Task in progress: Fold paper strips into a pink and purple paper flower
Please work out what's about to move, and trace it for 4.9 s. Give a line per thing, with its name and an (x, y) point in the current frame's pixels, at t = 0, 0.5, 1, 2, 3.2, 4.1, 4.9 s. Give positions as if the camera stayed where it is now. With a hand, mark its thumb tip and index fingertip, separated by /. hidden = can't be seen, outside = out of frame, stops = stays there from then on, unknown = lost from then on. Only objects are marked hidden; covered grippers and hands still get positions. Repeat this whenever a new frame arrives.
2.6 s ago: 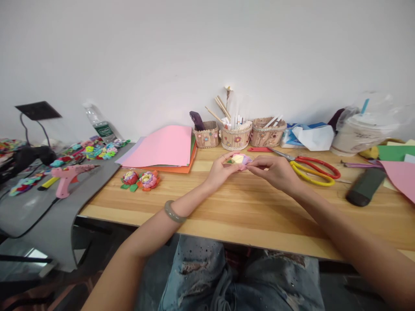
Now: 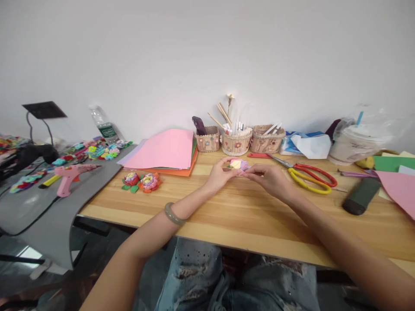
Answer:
left hand: (243, 171)/(238, 160) (244, 172)/(239, 161) (245, 174)/(239, 162) (241, 169)/(238, 162) (237, 166)/(234, 160) (242, 168)/(234, 147) (244, 171)/(241, 153)
right hand: (244, 173)/(241, 176) (244, 173)/(240, 176) (243, 173)/(241, 176) (242, 172)/(243, 174) (250, 170)/(243, 166) (246, 168)/(246, 170) (251, 172)/(246, 173)

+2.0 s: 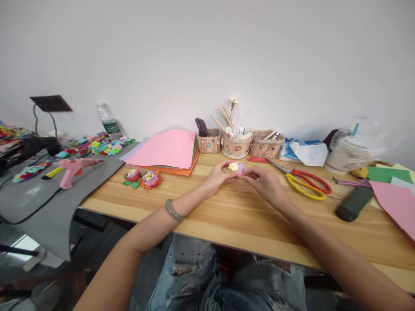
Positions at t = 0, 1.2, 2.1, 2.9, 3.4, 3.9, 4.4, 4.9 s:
left hand: (241, 172)/(238, 165) (237, 168)/(234, 162) (241, 170)/(234, 149) (243, 173)/(241, 156) (241, 171)/(238, 155) (243, 174)/(240, 157) stops
right hand: (241, 174)/(242, 177) (249, 173)/(243, 169) (245, 171)/(245, 173) (249, 174)/(245, 175) (247, 170)/(243, 174) (245, 173)/(243, 176) stops

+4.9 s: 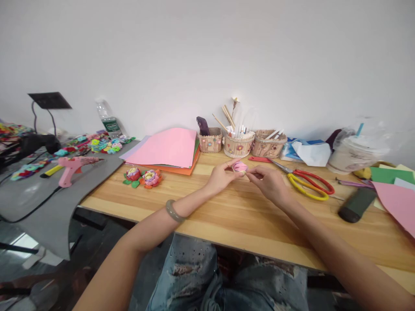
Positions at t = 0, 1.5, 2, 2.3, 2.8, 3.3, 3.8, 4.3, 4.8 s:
right hand: (247, 173)/(245, 177) (245, 175)/(243, 178) (244, 174)/(245, 180) (244, 175)/(244, 180) (242, 178)/(247, 183) (241, 178)/(246, 182) (242, 174)/(245, 178) (247, 172)/(242, 172) (247, 172)/(241, 168)

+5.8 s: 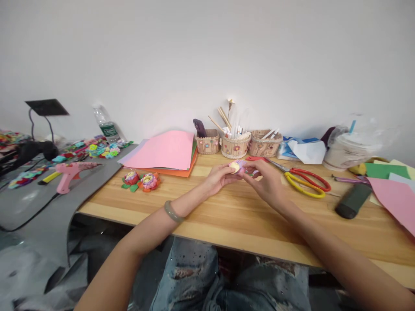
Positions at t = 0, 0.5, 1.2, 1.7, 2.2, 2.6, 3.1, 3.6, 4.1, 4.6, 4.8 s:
left hand: (237, 170)/(241, 168) (236, 169)/(238, 160) (238, 173)/(235, 154) (240, 175)/(235, 154) (241, 174)/(236, 154) (242, 175)/(237, 154) (241, 176)/(238, 156) (241, 175)/(240, 159) (241, 173)/(240, 161) (243, 176)/(241, 161) (243, 177)/(240, 161)

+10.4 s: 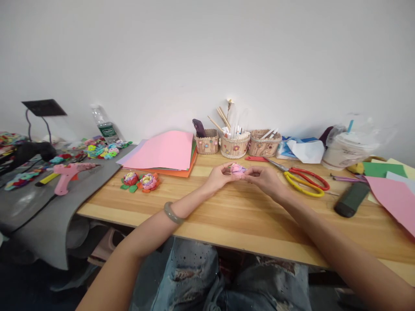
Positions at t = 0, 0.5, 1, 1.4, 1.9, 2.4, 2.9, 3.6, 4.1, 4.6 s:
pink and purple paper flower: (238, 171) (236, 168) (236, 165) stops
left hand: (242, 177)/(238, 163) (239, 172)/(237, 162) (239, 174)/(237, 161) (238, 178)/(238, 162) (240, 175)/(235, 164) (238, 176)/(235, 161) (235, 169)/(235, 152) (240, 173)/(237, 154) stops
right hand: (240, 176)/(243, 179) (242, 171)/(240, 169) (243, 173)/(242, 171) (243, 172)/(245, 174) (246, 175)/(244, 173) (250, 174)/(244, 171) (251, 174)/(243, 170) (249, 169)/(243, 166) (246, 170)/(242, 166) (245, 169)/(244, 168)

